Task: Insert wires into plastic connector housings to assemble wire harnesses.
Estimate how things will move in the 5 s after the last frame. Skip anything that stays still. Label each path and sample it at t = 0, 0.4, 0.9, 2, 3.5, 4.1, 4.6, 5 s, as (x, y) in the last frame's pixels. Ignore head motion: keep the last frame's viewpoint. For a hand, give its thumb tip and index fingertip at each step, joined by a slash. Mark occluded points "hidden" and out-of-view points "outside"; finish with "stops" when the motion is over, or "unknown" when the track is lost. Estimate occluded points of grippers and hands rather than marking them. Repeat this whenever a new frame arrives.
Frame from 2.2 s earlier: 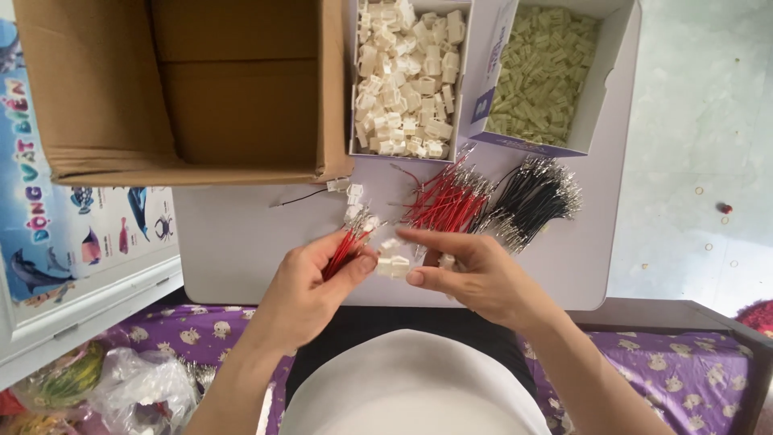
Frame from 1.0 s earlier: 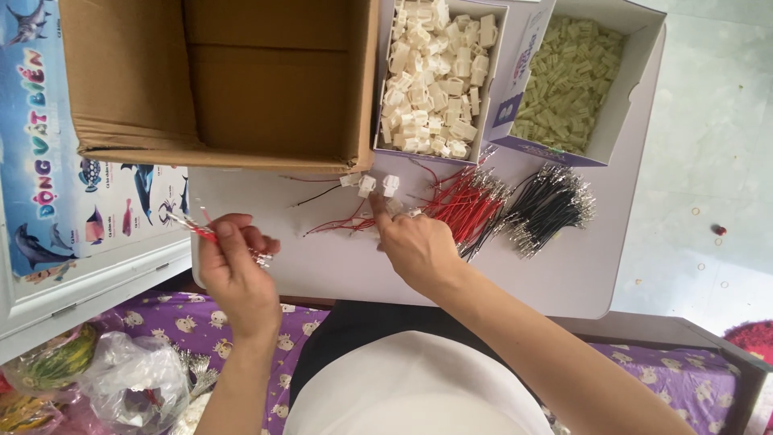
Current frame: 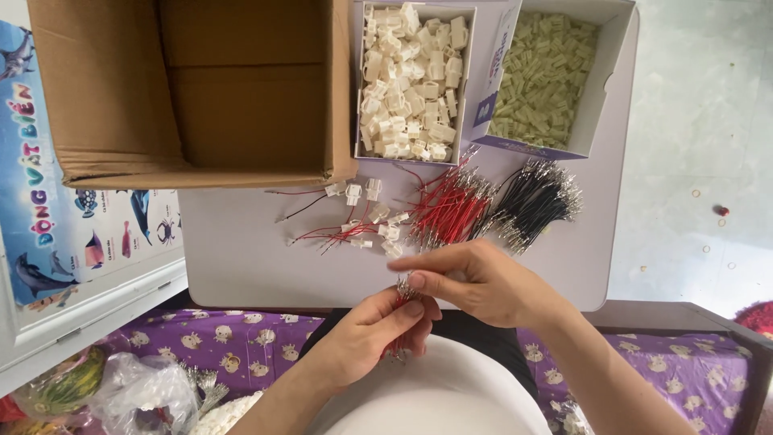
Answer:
bundle of red wires: (405, 302) (407, 283) (379, 264) (383, 269) (394, 268) (427, 257) (396, 249) (398, 249)
handful of white connector housings: hidden (479, 279) (488, 284) (493, 282) (491, 293) (483, 294) (507, 269) (501, 289)
left hand: (415, 304)/(433, 319) (416, 290)/(435, 298) (417, 270)/(414, 275) (420, 276)/(404, 290) (426, 278)/(398, 296) (439, 272)/(441, 276) (425, 269)/(422, 267) (424, 265)/(420, 266)
right hand: (410, 279)/(394, 265) (436, 267)/(431, 272) (489, 244)/(449, 235) (485, 269)/(476, 241) (458, 277)/(437, 266) (456, 253)/(440, 251) (492, 234)/(477, 217) (466, 257)/(456, 256)

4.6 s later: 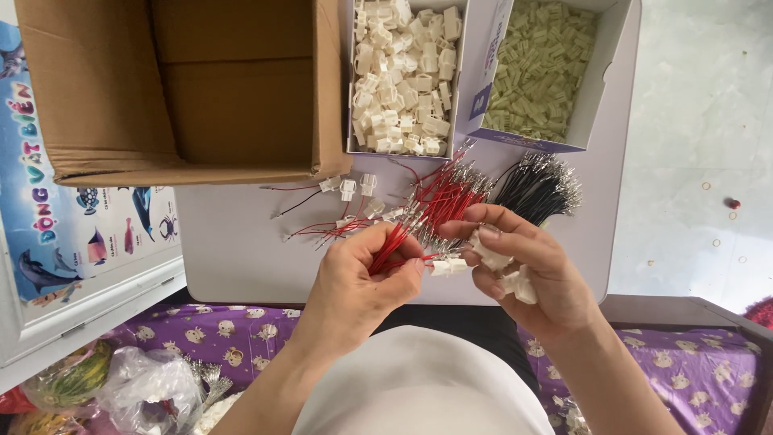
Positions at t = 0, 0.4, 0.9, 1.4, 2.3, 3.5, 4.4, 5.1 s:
bundle of red wires: (390, 247) (392, 247) (389, 250) (390, 250) (399, 259) (401, 250) (391, 240) (429, 250)
handful of white connector housings: (502, 266) (497, 286) (497, 265) (500, 275) (488, 283) (473, 285) (503, 272) (500, 282)
left hand: (419, 267)/(416, 265) (418, 262)/(415, 264) (419, 268)/(412, 270) (420, 267)/(403, 282) (424, 272)/(401, 293) (431, 262)/(417, 277) (419, 256)/(408, 250) (433, 261)/(428, 246)
right hand: (487, 231)/(472, 214) (461, 254)/(452, 253) (486, 241)/(464, 229) (484, 253)/(456, 231) (473, 241)/(461, 256) (460, 244)/(447, 255) (489, 242)/(460, 207) (486, 228)/(467, 261)

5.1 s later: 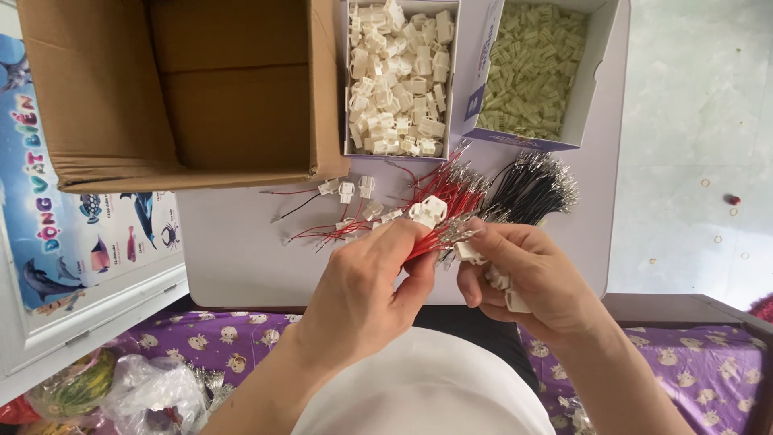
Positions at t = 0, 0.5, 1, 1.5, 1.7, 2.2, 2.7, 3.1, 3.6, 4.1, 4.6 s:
bundle of red wires: (424, 245) (412, 247) (415, 250) (408, 231) (391, 245) (392, 244) (385, 233) (404, 246) (423, 251) (390, 229) (388, 246)
handful of white connector housings: (495, 277) (483, 288) (482, 287) (502, 255) (490, 229) (496, 252) (493, 251) (490, 257) (485, 260) (475, 253) (488, 234)
left hand: (428, 257)/(422, 242) (433, 261)/(417, 262) (431, 264)/(420, 260) (417, 238)/(419, 243) (417, 246)/(418, 248) (428, 256)/(427, 249) (420, 249)/(414, 253) (428, 258)/(407, 258) (434, 261)/(420, 257) (429, 245)/(418, 240) (427, 246)/(420, 248)
right hand: (481, 224)/(463, 257) (466, 237)/(446, 268) (458, 241)/(428, 263) (508, 202)/(472, 197) (497, 218)/(475, 197) (461, 244)/(452, 245) (495, 234)/(458, 216) (498, 235)/(476, 231) (486, 225)/(466, 228) (465, 236)/(448, 233) (500, 226)/(481, 194)

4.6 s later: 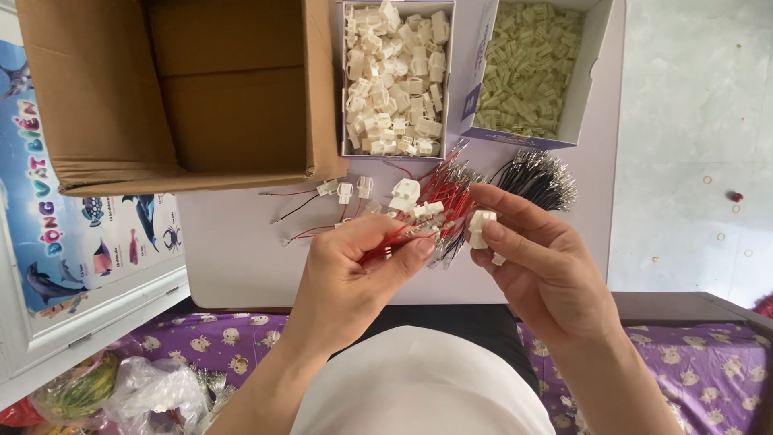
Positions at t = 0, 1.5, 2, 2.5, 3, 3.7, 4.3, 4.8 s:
bundle of red wires: (386, 247) (395, 234) (372, 220) (345, 234) (325, 232) (356, 209) (371, 213) (373, 230)
handful of white connector housings: (486, 234) (473, 262) (492, 236) hidden hidden hidden hidden hidden
left hand: (425, 246)/(418, 249) (422, 235)/(414, 241) (398, 225)/(405, 239) (357, 237)/(362, 247) (332, 237)/(335, 238) (358, 214)/(368, 212) (393, 222)/(386, 221) (398, 234)/(392, 231)
right hand: (498, 227)/(479, 195) (475, 237)/(476, 239) (456, 230)/(453, 215) (424, 237)/(422, 218) (419, 250)/(410, 223) (386, 206)/(377, 198) (427, 220)/(412, 177) (447, 230)/(420, 205)

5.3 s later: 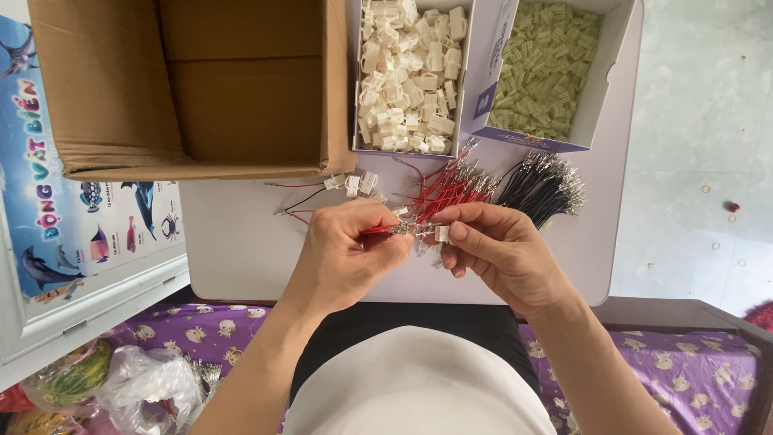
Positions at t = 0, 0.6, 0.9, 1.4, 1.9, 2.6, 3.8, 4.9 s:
bundle of red wires: (382, 231) (377, 223) (371, 226) (301, 198) (250, 216) (326, 229) (360, 222) (347, 193)
handful of white connector housings: hidden hidden hidden hidden hidden hidden (408, 90) (462, 176)
left hand: (407, 239)/(395, 244) (403, 234)/(397, 247) (397, 239)/(394, 254) (319, 189)/(351, 209) (258, 203)/(285, 216) (321, 238)/(338, 242) (365, 229)/(373, 241) (375, 191)/(379, 195)
right hand: (459, 228)/(441, 219) (433, 234)/(419, 229) (416, 237)/(412, 237) (403, 214)/(397, 217) (354, 242)/(357, 217) (397, 110)/(411, 65) (382, 94)/(392, 93) (447, 172)/(449, 147)

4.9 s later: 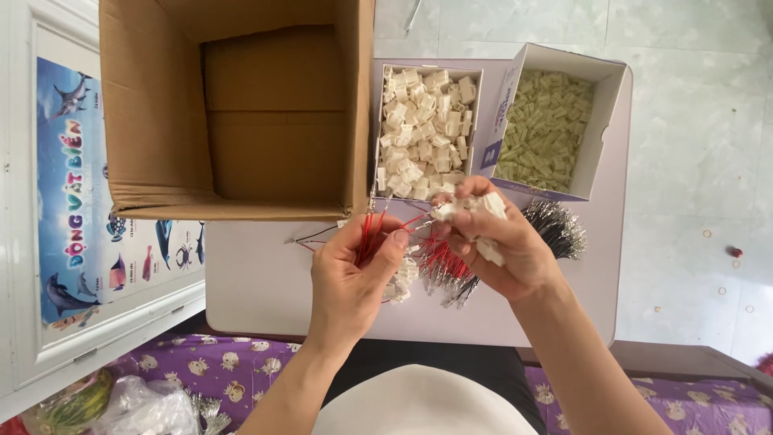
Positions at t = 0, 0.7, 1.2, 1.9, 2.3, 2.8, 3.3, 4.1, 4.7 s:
bundle of red wires: (372, 236) (386, 246) (392, 251) (391, 246) (390, 256) (391, 260) (392, 260) (377, 248) (385, 256)
handful of white connector housings: (476, 221) (491, 246) (481, 248) (475, 263) (475, 261) (474, 266) (473, 265) (466, 265) (472, 268)
left hand: (399, 234)/(401, 237) (414, 249)/(403, 258) (419, 249)/(404, 262) (412, 245)/(406, 245) (411, 260)/(402, 263) (410, 268)/(396, 273) (409, 267)/(398, 272) (394, 259)/(383, 265) (401, 265)/(389, 268)
right hand: (462, 217)/(463, 195) (459, 256)/(475, 229) (447, 260)/(459, 232) (461, 242)/(445, 221) (473, 229)/(451, 225) (467, 226)/(454, 228) (462, 245)/(437, 216) (450, 236)/(427, 231) (450, 246)/(433, 242)

